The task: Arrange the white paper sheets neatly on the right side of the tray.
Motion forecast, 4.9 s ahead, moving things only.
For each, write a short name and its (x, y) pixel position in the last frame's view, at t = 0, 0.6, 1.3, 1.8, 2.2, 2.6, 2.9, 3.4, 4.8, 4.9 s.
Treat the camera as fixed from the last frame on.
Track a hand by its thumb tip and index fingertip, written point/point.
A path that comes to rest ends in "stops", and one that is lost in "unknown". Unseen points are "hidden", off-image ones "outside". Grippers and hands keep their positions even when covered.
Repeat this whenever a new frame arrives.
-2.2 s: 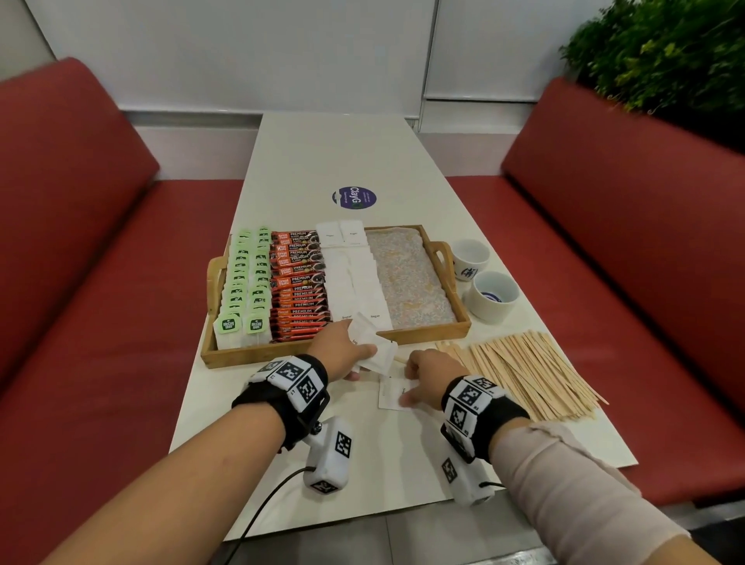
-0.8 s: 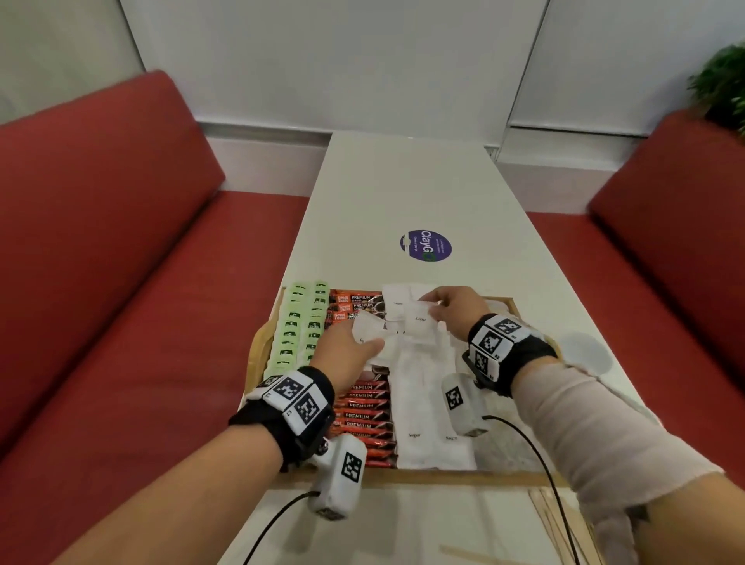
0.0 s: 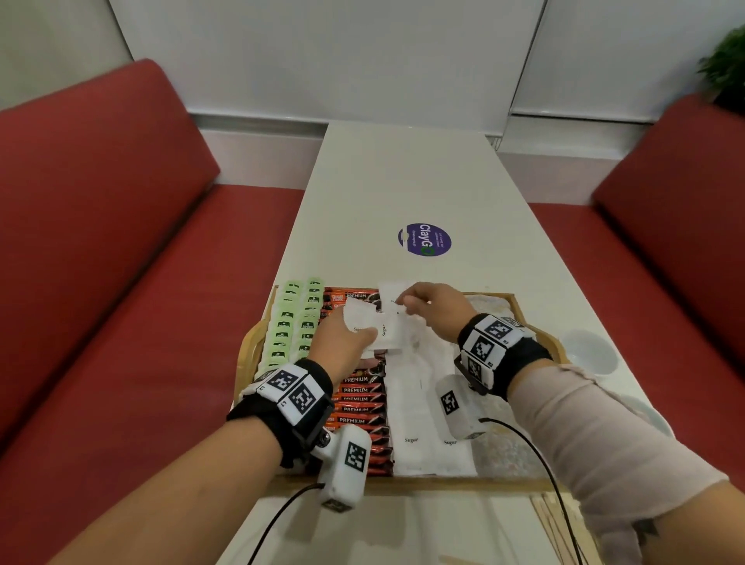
white sugar packet: (388, 326) (430, 337) (428, 326) hidden hidden hidden hidden hidden hidden hidden
white sugar packet: (364, 317) (380, 326) (380, 325) (392, 328) (405, 338) (413, 338) (402, 341) hidden hidden hidden
white sugar packet: (360, 315) (376, 322) (375, 319) (368, 321) (372, 325) (359, 330) (362, 332) (396, 336) (439, 348) (439, 348)
left hand: (374, 330)/(374, 312) (384, 323)/(388, 312) (381, 327)/(383, 308) (395, 332)/(382, 312) (380, 320)/(388, 315) (350, 317)/(358, 314) (353, 319)/(360, 316) (394, 327)/(394, 327) (402, 348)/(408, 338) (410, 366)/(418, 353)
right hand: (403, 298)/(401, 303) (441, 331)/(449, 334) (441, 317)/(446, 328) (427, 308)/(419, 333) (412, 342)/(426, 358) (426, 338)/(435, 352) (413, 341)/(421, 347) (403, 337)/(411, 359) (457, 348)/(475, 362) (466, 361)/(485, 376)

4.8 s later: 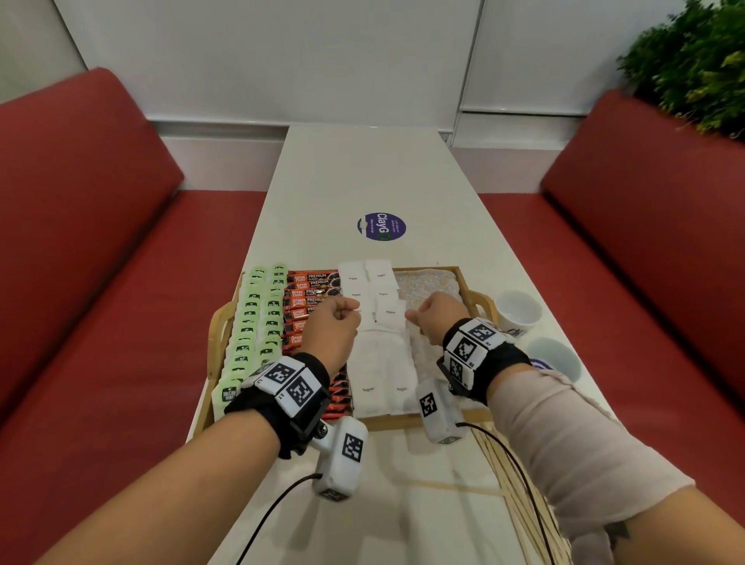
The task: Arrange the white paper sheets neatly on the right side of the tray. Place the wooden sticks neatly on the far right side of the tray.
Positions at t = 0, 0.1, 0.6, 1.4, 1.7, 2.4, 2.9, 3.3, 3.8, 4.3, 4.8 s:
bundle of wooden stir sticks: (514, 489) (514, 489) (514, 489) (514, 489) (514, 489) (514, 489) (514, 489) (502, 476) (494, 461) (484, 459) (482, 467)
left hand: (353, 310)/(358, 302) (360, 322)/(367, 312) (425, 399)/(437, 393) (446, 486)/(464, 469) (456, 490)/(465, 460) (446, 468)/(436, 447) (480, 471)/(443, 446) (481, 477)/(469, 469) (491, 475)/(505, 485) (494, 488)/(504, 500) (503, 494)/(502, 513)
right hand: (404, 310)/(420, 321) (410, 318)/(425, 328) (457, 395)/(476, 409) (561, 489)/(541, 458) (562, 490)/(549, 465) (500, 477)/(525, 438) (531, 481)/(551, 444) (526, 485)/(550, 454) (496, 478)/(501, 466) (487, 484)/(496, 463) (504, 500)/(502, 491)

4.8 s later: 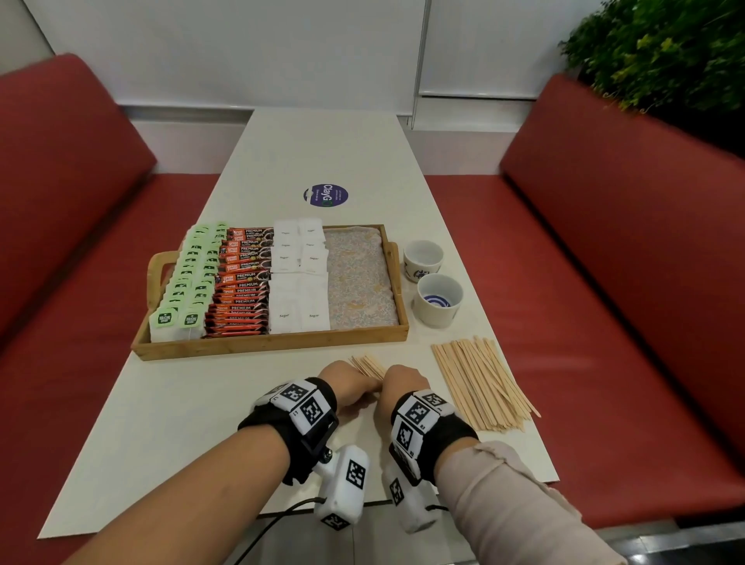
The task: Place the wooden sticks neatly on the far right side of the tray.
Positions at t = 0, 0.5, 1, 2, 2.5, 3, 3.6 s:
bundle of wooden stir sticks: (372, 373) (372, 375) (350, 342) (335, 335) (327, 332) (284, 299) (297, 253)
left hand: (382, 388)/(377, 399) (392, 374)/(379, 391) (378, 322)/(376, 330) unknown
right hand: (388, 396)/(391, 393) (386, 398)/(392, 398) (349, 357)/(355, 349) unknown

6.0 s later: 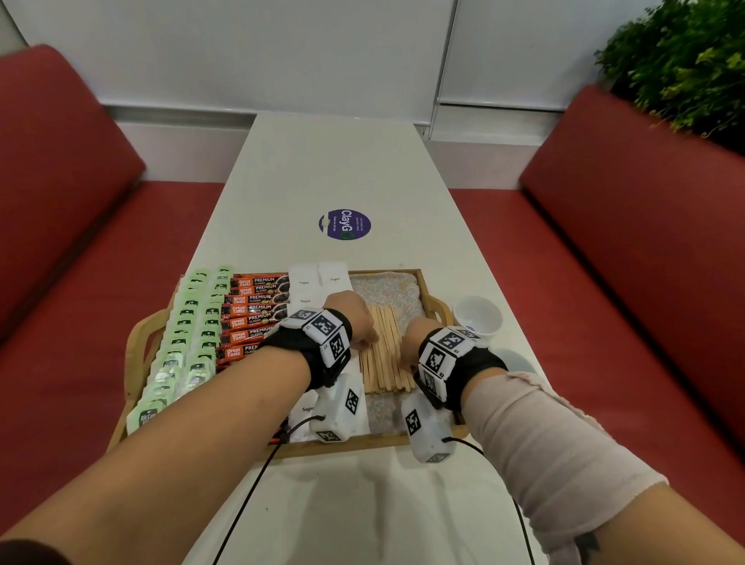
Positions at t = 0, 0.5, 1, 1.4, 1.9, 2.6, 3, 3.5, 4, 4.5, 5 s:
bundle of wooden stir sticks: (384, 348) (386, 351) (396, 359) stops
bundle of wooden stir sticks: outside outside outside outside (590, 533) (573, 521) (558, 516) (545, 505) (535, 501) (522, 497) (567, 495)
left hand: (372, 336)/(368, 334) (384, 313)/(376, 329) (415, 359)/(402, 388) (484, 458)/(480, 461) (536, 486)/(512, 477) (535, 478)/(520, 478) (528, 477)/(506, 474) (540, 476)/(511, 468) (523, 477)/(500, 470) (520, 479)/(506, 474) (545, 427)/(538, 393)

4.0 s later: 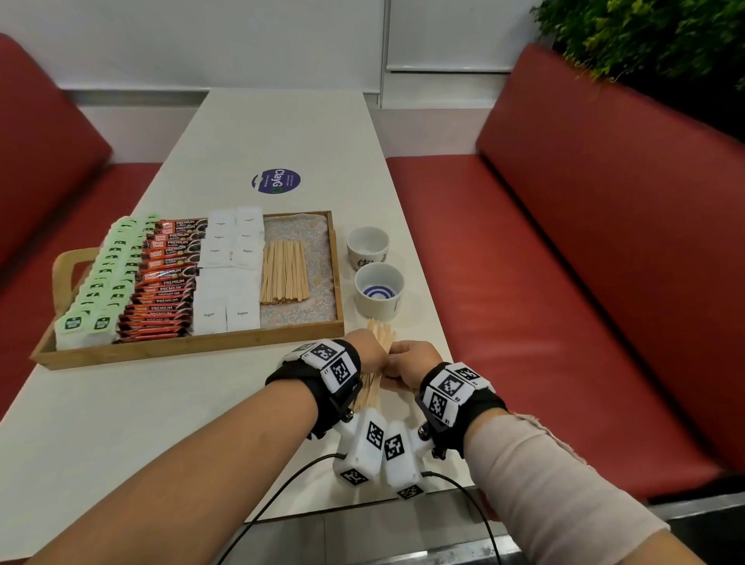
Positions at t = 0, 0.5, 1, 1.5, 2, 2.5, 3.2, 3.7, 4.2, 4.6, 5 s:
bundle of wooden stir sticks: (375, 365) (361, 360) (342, 322) (342, 336) (337, 337) (338, 345) (333, 359) (330, 343) (328, 327) (296, 310) (235, 257)
left hand: (384, 358)/(373, 359) (379, 359)/(372, 359) (370, 301)/(370, 277) (361, 322)/(365, 299) (355, 314)/(362, 316) (351, 326)/(357, 319) (352, 344)/(354, 335) unknown
right hand: (392, 378)/(379, 364) (387, 364)/(373, 352) (342, 302)/(356, 271) (321, 309)/(329, 291) (325, 287)/(331, 288) (322, 312)/(321, 302) (313, 317)/(316, 317) (297, 312)/(298, 286) (304, 323)/(313, 278) (302, 291)/(327, 259) (252, 320)/(274, 295)

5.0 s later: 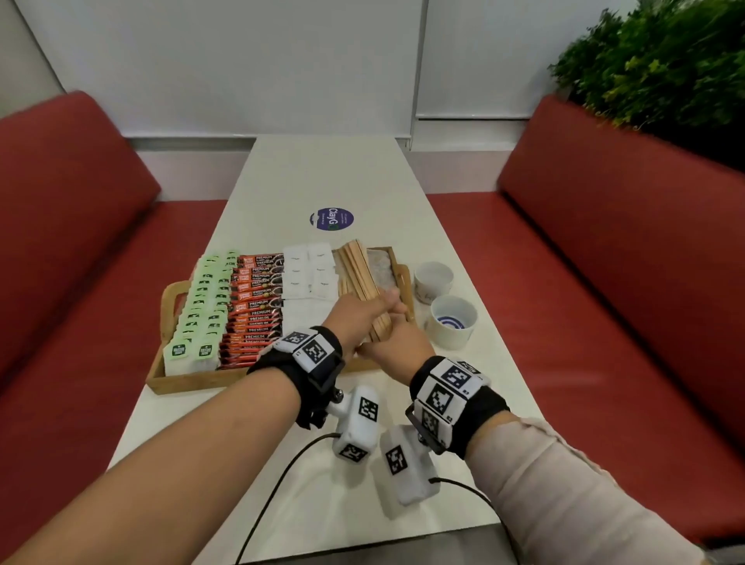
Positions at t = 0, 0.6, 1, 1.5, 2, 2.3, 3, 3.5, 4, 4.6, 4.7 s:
bundle of wooden stir sticks: (364, 290) (366, 275) (373, 270) (376, 288) (376, 288) (376, 287) (377, 285) (374, 285) (369, 292) stops
left hand: (399, 291)/(406, 313) (401, 290)/(390, 307) (357, 250)/(361, 243) (362, 272)/(378, 262) (367, 276)/(380, 266) (367, 277)/(380, 265) (363, 274)/(378, 259) (359, 267)/(372, 254) (314, 269)/(326, 261) (179, 293)/(195, 273) (180, 298)/(191, 286)
right hand: (361, 347)/(376, 325) (359, 311)/(370, 305) (369, 297)/(376, 309) (373, 313)/(379, 320) (369, 310)/(382, 315) (370, 305)/(384, 310) (372, 303)/(387, 293) (378, 296)/(387, 284) (373, 282)/(379, 272) (399, 279)/(407, 266) (397, 280)/(405, 273)

